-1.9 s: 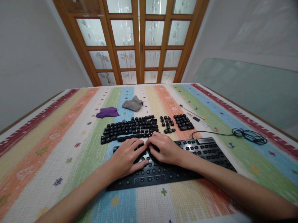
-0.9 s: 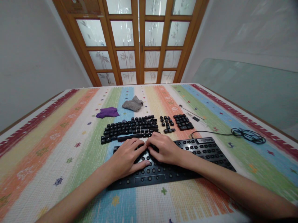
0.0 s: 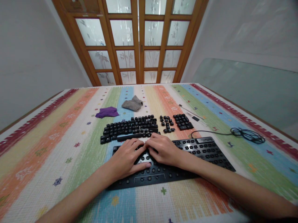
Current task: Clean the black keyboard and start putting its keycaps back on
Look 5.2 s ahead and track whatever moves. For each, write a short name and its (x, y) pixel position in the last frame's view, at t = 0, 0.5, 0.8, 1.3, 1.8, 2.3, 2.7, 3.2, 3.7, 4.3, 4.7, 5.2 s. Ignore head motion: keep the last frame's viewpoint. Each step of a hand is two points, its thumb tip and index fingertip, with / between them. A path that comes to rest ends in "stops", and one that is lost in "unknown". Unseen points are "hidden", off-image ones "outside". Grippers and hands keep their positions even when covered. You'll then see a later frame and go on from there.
black keycap: (132, 118) (132, 118) (132, 118) (132, 118) (132, 118) (132, 118) (132, 118) (132, 116) (138, 120) (150, 142) (149, 144) (150, 145)
left hand: (151, 165)/(150, 148) (150, 165)/(149, 149) (150, 165)/(149, 149) (150, 166)/(149, 149) (149, 167)/(149, 149) (150, 166)/(149, 148) (150, 165)/(149, 149) (148, 167)/(148, 148) (148, 169)/(149, 144) (149, 169)/(150, 143) stops
right hand: (150, 147)/(148, 150) (150, 146)/(147, 148) (150, 145)/(147, 147) (140, 122)/(138, 123) (133, 118)/(131, 119) (132, 120)/(131, 119) (133, 118)/(130, 119) (135, 117)/(130, 114) (140, 123)/(137, 120) (153, 144)/(152, 141) (153, 145)/(152, 144) (153, 146)/(152, 146)

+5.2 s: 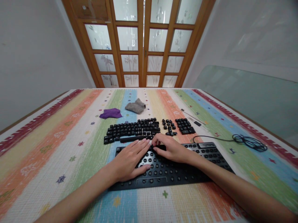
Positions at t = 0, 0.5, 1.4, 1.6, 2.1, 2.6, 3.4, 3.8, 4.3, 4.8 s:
right hand: (156, 148)/(155, 148) (155, 148)/(154, 147) (155, 148)/(154, 147) (156, 149)/(154, 148) (155, 148)/(153, 148) (154, 149)/(152, 149) (154, 149)/(152, 148) (154, 149)/(152, 148) (154, 145)/(155, 143) (149, 123)/(148, 125)

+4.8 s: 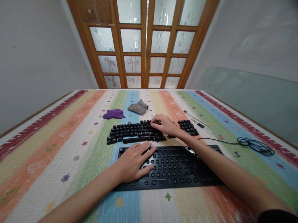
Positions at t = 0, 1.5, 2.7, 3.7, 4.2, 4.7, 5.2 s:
black keycap: (142, 122) (141, 120) (161, 147) (161, 148) stops
left hand: (152, 167)/(156, 150) (153, 168)/(156, 150) (152, 166)/(156, 150) (153, 166)/(158, 148) (159, 164)/(162, 148) (161, 166)/(163, 147) (164, 169)/(162, 151)
right hand: (152, 124)/(151, 126) (143, 121)/(141, 122) (162, 149)/(162, 147) (163, 149)/(162, 148) (163, 150)/(162, 149) stops

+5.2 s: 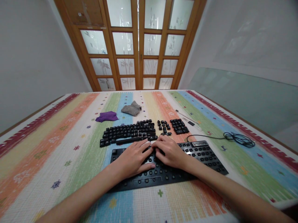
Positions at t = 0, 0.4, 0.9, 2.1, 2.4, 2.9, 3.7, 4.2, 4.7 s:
black keycap: (138, 123) (138, 123) (138, 123) (138, 121) (138, 121) (137, 121) (142, 121) (154, 140) (158, 146)
right hand: (157, 149)/(153, 150) (156, 145)/(153, 147) (152, 126)/(149, 126) (139, 122)/(138, 123) (139, 122)/(138, 123) (138, 122)/(137, 122) (144, 122)/(142, 119) (157, 141)/(156, 138) (160, 147)/(159, 145)

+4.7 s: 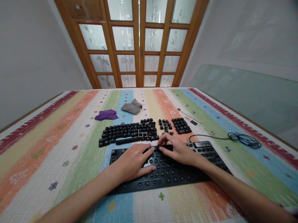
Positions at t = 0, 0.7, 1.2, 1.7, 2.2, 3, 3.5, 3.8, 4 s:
right hand: (161, 148)/(160, 146) (161, 148)/(158, 148) (161, 149)/(158, 151) (160, 149)/(158, 153) (159, 155)/(157, 157) (158, 156)/(158, 156) (159, 155)/(158, 155) stops

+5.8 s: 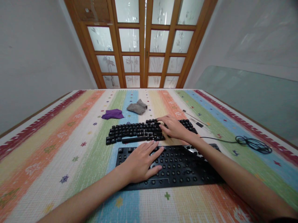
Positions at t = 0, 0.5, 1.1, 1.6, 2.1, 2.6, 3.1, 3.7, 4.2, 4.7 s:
black keycap: (148, 121) (148, 121) (147, 120) (147, 120) (149, 119) (168, 143) (172, 144) (171, 147) stops
left hand: (162, 169)/(164, 149) (161, 169)/(163, 149) (161, 169)/(164, 150) (161, 169)/(164, 150) (161, 169)/(164, 149) (161, 170)/(163, 150) (167, 159)/(166, 151) (171, 150)/(166, 150) (169, 152)/(173, 149) (169, 152)/(171, 152)
right hand: (160, 125)/(156, 122) (151, 121)/(148, 122) (148, 121)/(145, 122) (148, 121)/(145, 122) (150, 120)/(147, 120) (168, 145)/(167, 144) (172, 144)/(171, 144) (172, 147)/(171, 146) (174, 148)/(171, 143) (175, 148)/(172, 146)

